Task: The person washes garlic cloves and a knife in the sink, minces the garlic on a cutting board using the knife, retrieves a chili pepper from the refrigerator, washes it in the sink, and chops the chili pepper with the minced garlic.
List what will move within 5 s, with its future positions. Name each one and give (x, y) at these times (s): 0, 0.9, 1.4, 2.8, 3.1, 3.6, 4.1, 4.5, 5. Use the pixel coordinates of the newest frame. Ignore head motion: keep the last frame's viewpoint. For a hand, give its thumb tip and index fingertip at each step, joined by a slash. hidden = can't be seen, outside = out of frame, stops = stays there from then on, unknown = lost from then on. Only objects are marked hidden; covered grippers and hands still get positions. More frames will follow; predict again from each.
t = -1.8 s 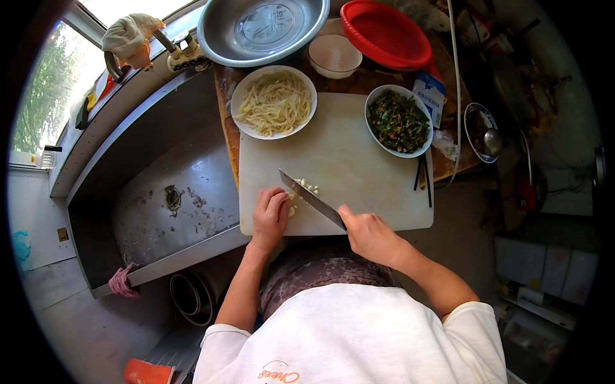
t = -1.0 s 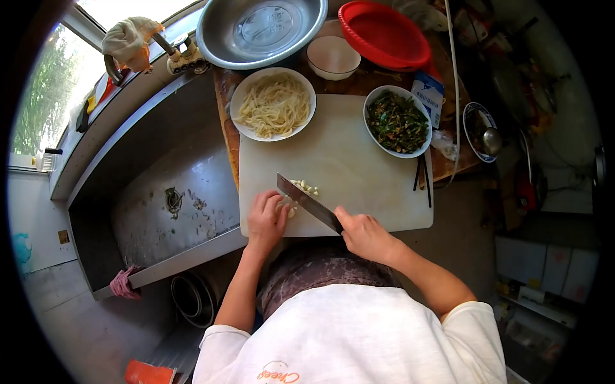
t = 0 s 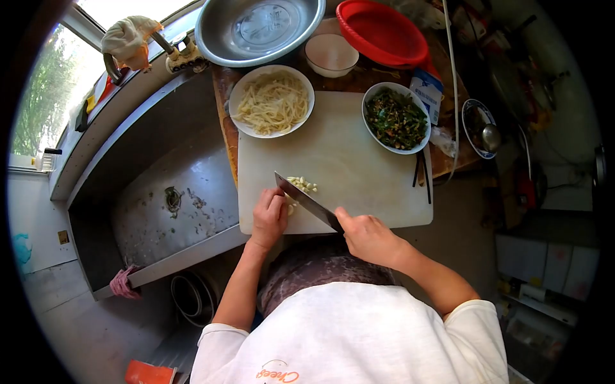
steel cleaver knife: (313, 205) (314, 204) (313, 205) (313, 204) (313, 203) (325, 190) (327, 186) (324, 191) (318, 193)
left hand: (284, 201)/(283, 200) (285, 201)/(285, 199) (283, 200)/(282, 199) (284, 200)/(286, 198) (285, 199)/(285, 197) (297, 194)/(293, 181) (303, 191)/(299, 178) (300, 194)/(296, 184) (297, 194)/(295, 190)
right hand: (354, 231)/(344, 218) (354, 229)/(344, 216) (353, 230)/(341, 214) (350, 228)/(343, 217) (347, 228)/(343, 214) (362, 216)/(353, 201) (363, 213)/(355, 200) (361, 218)/(352, 202) (355, 220)/(346, 206)

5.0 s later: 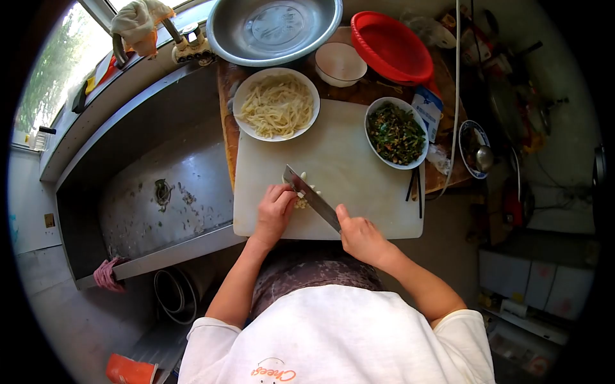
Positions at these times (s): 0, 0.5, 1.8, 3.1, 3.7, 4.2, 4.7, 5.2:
steel cleaver knife: (316, 201) (321, 198) (322, 197) (320, 199) (316, 200) (323, 196) (330, 193) (319, 203)
right hand: (350, 229)/(343, 215) (354, 226)/(348, 212) (356, 223)/(349, 209) (353, 227)/(346, 212) (351, 227)/(342, 210) (357, 220)/(350, 206) (363, 220)/(356, 206) (355, 227)/(346, 212)

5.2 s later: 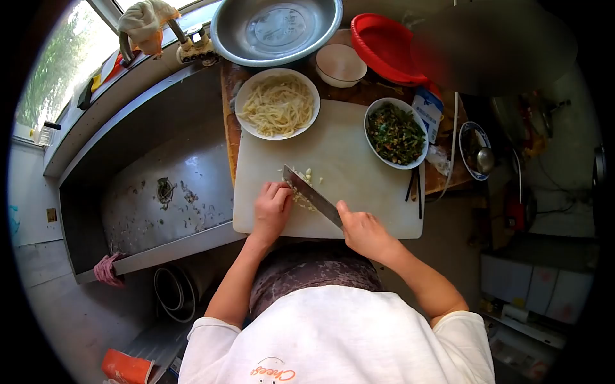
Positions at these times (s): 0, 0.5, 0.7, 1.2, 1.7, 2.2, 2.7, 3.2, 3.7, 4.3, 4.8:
steel cleaver knife: (317, 200) (315, 196) (318, 195) (313, 199) (318, 194) (329, 189) (331, 190) (326, 192) (326, 188) stops
chopped garlic: (301, 197) (302, 196) (300, 194) (300, 194) (300, 194) (308, 191) (304, 188) (303, 191) (303, 191) (311, 185) (305, 186)
left hand: (288, 196)/(288, 192) (292, 196)/(293, 193) (287, 196)/(288, 193) (288, 198)/(288, 196) (290, 201)/(289, 199) (293, 183)/(289, 174) (299, 200)/(293, 185) (293, 190)/(291, 186) (290, 201)/(286, 189) (304, 193)/(303, 184) (289, 180)/(288, 176)
right hand: (353, 225)/(344, 210) (351, 222)/(343, 207) (353, 221)/(347, 207) (346, 225)/(342, 212) (352, 221)/(346, 207) (362, 216)/(356, 202) (363, 218)/(359, 204) (359, 219)/(354, 206) (358, 214)/(354, 203) stops

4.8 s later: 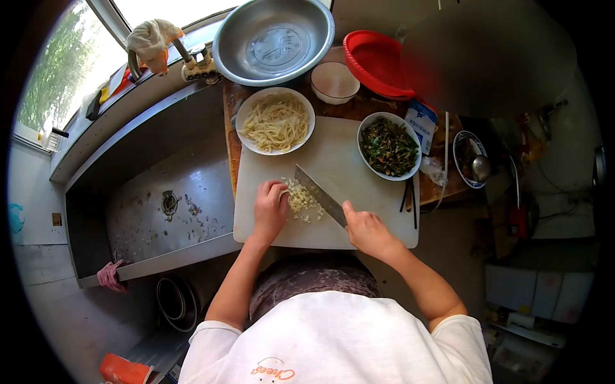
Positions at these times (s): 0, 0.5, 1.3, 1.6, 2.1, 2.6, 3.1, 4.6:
steel cleaver knife: (324, 198) (329, 195) (337, 222) (337, 216) (336, 218) (356, 202) (355, 214) (465, 210)
left hand: (286, 193)/(285, 189) (283, 206)/(283, 195) (310, 197)/(293, 177) (290, 190)/(283, 189) (326, 196)/(319, 170) (295, 195)/(287, 182) (291, 191)/(287, 172) (488, 269)/(491, 264)
right hand: (354, 224)/(351, 212) (355, 221)/(355, 207) (353, 253)/(348, 227) (371, 244)/(364, 233) (356, 225)/(355, 225) (374, 234)/(371, 217) (369, 247)/(365, 227) (498, 292)/(500, 289)

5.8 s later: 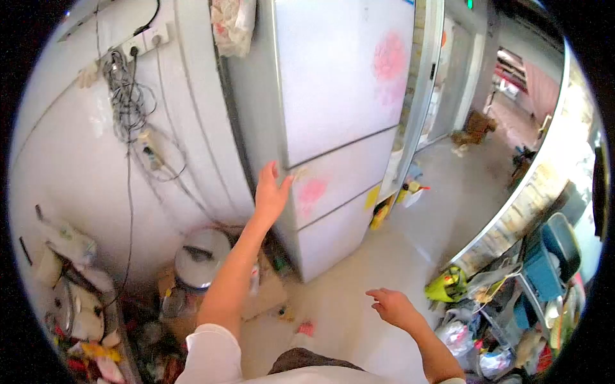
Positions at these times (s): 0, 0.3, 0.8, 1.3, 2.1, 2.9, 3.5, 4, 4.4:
white upper refrigerator door: (344, 72) (301, 43) (329, 56) (455, 94) (464, 117) stops
small bunch of red and yellow chili peppers: hidden hidden hidden hidden hidden hidden hidden (415, 140) (412, 128)
left hand: (287, 179)/(272, 167) (296, 134)/(279, 134) (339, 167)/(322, 157) (358, 141)/(360, 136) (416, 133)/(424, 129) (410, 136)/(419, 132) (401, 142)/(403, 144) (415, 144)/(415, 142) (416, 128)/(417, 131)
right hand: (375, 306)/(369, 295) (369, 237)/(365, 225) (348, 156)/(356, 128) (439, 177)/(469, 163) (458, 195)/(481, 181) stops

